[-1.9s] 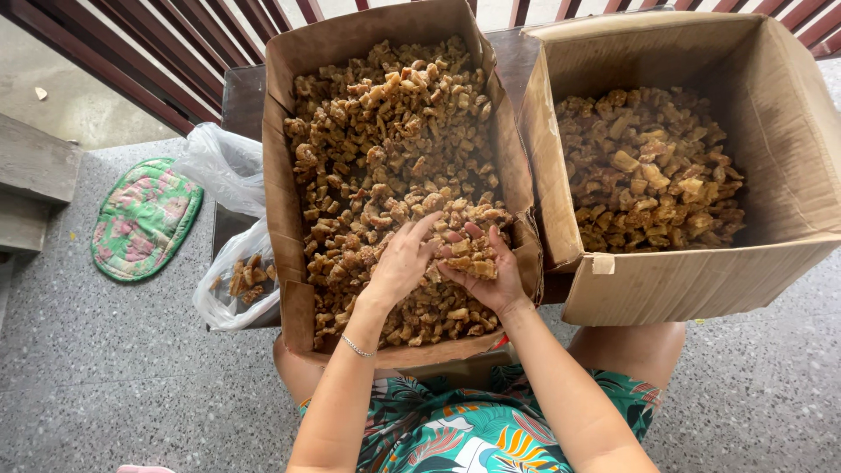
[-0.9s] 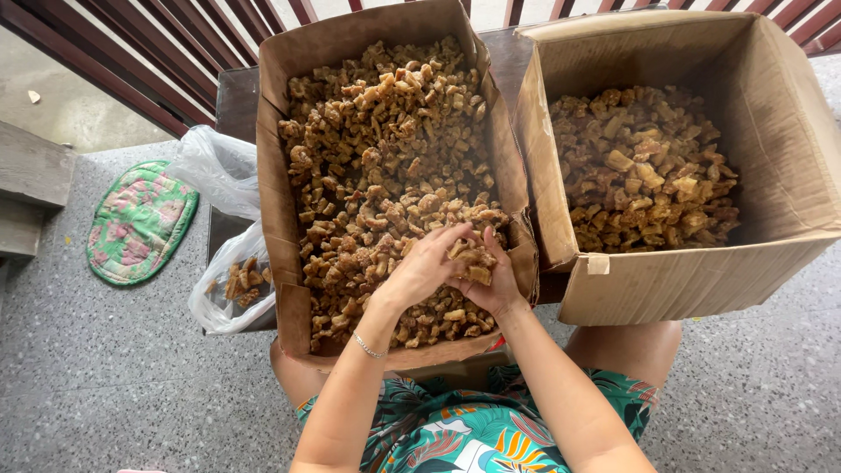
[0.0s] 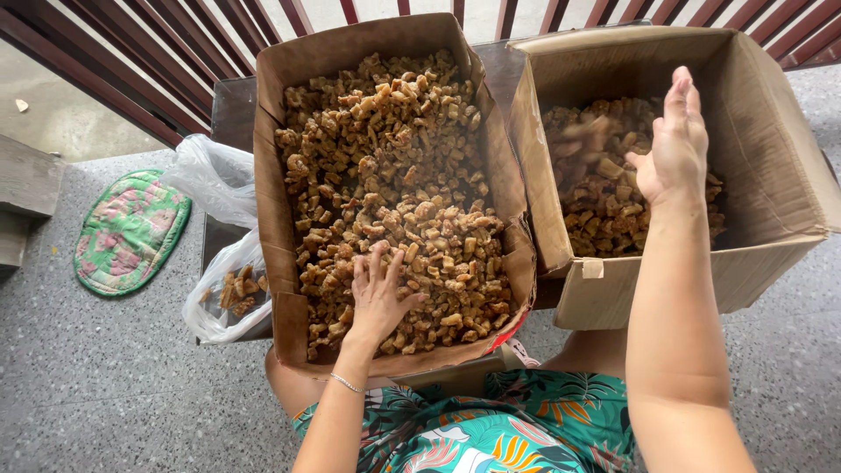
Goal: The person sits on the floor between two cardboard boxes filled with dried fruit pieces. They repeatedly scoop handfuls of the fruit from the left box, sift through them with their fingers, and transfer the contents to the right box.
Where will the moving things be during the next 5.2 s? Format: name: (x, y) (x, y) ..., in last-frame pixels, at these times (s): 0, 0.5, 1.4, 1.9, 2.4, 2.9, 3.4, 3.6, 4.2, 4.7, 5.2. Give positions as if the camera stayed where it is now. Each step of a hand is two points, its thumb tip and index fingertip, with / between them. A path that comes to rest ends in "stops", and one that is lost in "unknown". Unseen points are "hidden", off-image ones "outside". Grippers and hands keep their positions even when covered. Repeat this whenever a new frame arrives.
handful of dried fruit pieces: hidden hidden (454, 270) (458, 260) (461, 264) (454, 268) (455, 263) (457, 267) (475, 256) (461, 259) (458, 261)
left hand: (421, 298)/(401, 252) (414, 313)/(403, 275) (445, 233)/(449, 212) (397, 249)/(392, 221) (395, 281)/(394, 257) (439, 250)/(445, 232) (429, 248)/(432, 221) (416, 231)/(414, 210) (447, 241)/(444, 226) (414, 257)/(412, 239) (434, 260)/(436, 239)
right hand: (690, 80)/(683, 69) (472, 223)/(468, 229) (476, 233)/(439, 238) (487, 231)/(456, 227) (471, 238)/(454, 233) (461, 238)/(435, 241) (465, 238)/(439, 236) (474, 236)/(448, 237) (490, 234)/(471, 228) (484, 234)/(457, 229) (481, 234)/(448, 232)

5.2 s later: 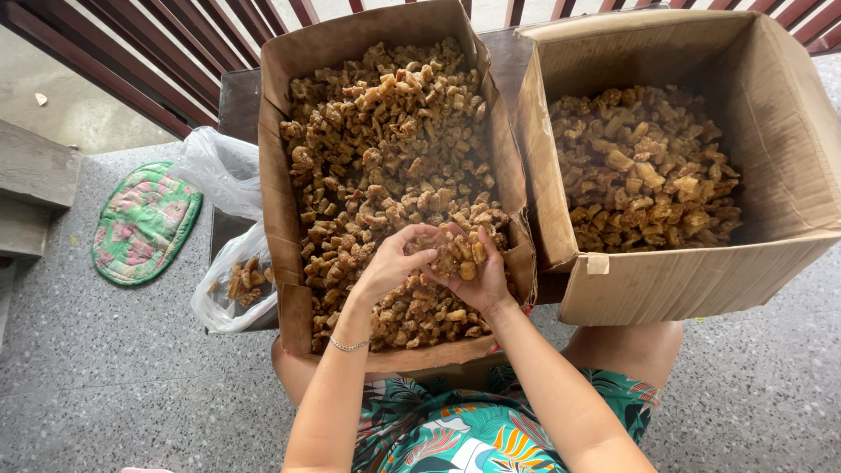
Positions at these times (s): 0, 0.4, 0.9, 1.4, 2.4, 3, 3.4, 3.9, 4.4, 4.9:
handful of dried fruit pieces: (460, 255) (458, 255) (464, 255) (466, 252) (535, 204) hidden hidden hidden hidden hidden
handful of dried fruit pieces: hidden hidden hidden hidden hidden hidden (419, 261) (433, 260) (436, 251) (471, 257)
left hand: (436, 253)/(438, 232) (414, 236)/(421, 227) (449, 235)/(461, 233) (448, 267)/(436, 252) (400, 258)/(410, 245) (410, 251)/(419, 228) (406, 256)/(420, 254) (427, 255)/(428, 258) (420, 252)/(432, 244) (406, 231)/(411, 217)
right hand: (484, 227)/(450, 225) (486, 225)/(447, 224) (486, 224)/(446, 234) (491, 224)/(449, 221) (581, 173)/(538, 181) (434, 256)/(429, 235) (435, 262)/(424, 250) (447, 251)/(438, 246) (457, 246)/(443, 238) (485, 226)/(469, 238)

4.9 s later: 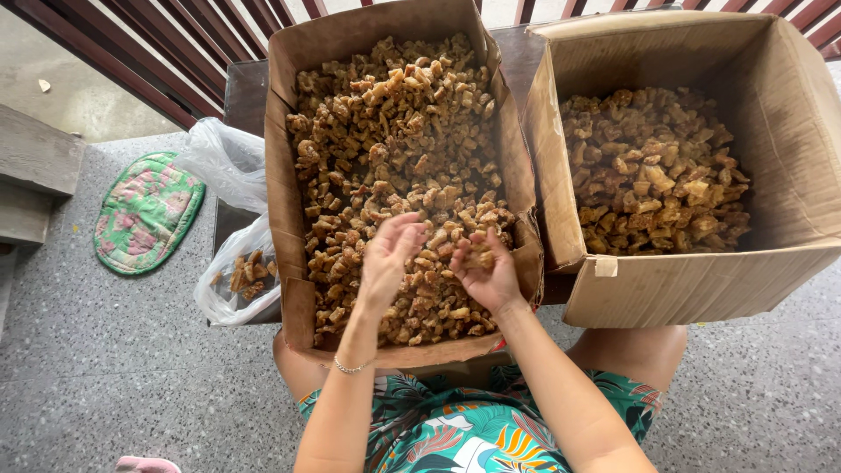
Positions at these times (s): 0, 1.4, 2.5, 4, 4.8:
handful of dried fruit pieces: (477, 258) (450, 256) (440, 259) (451, 261) (551, 221)
left hand: (413, 230)/(419, 216) (410, 243)/(422, 231) (429, 253)/(422, 241) (415, 241)/(424, 237) (338, 236)/(329, 224)
right hand: (492, 227)/(475, 238) (475, 232)/(451, 239) (442, 256)/(435, 246) (465, 241)/(444, 239) (579, 186)/(568, 202)

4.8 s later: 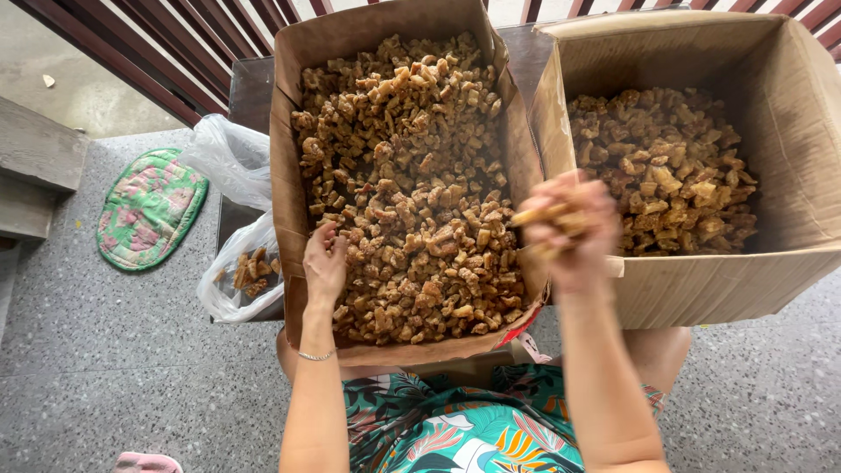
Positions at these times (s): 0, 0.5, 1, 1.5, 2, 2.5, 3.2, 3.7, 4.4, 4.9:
left hand: (342, 235)/(332, 222) (396, 245)/(364, 226) (403, 265)/(383, 244) (425, 257)/(428, 223) (428, 265)/(428, 242) (419, 268)/(422, 210) (442, 270)/(443, 252) (418, 245)/(424, 255) (423, 244)/(427, 244) (444, 256)/(444, 245)
right hand: (586, 186)/(574, 202) (660, 175)/(692, 154) (457, 238)/(451, 228) (480, 229)/(448, 228) (497, 225)/(448, 221) (497, 224)/(438, 226) (483, 227)/(436, 229) (451, 246)/(438, 243) (440, 256)/(435, 250) (473, 234)/(446, 228)

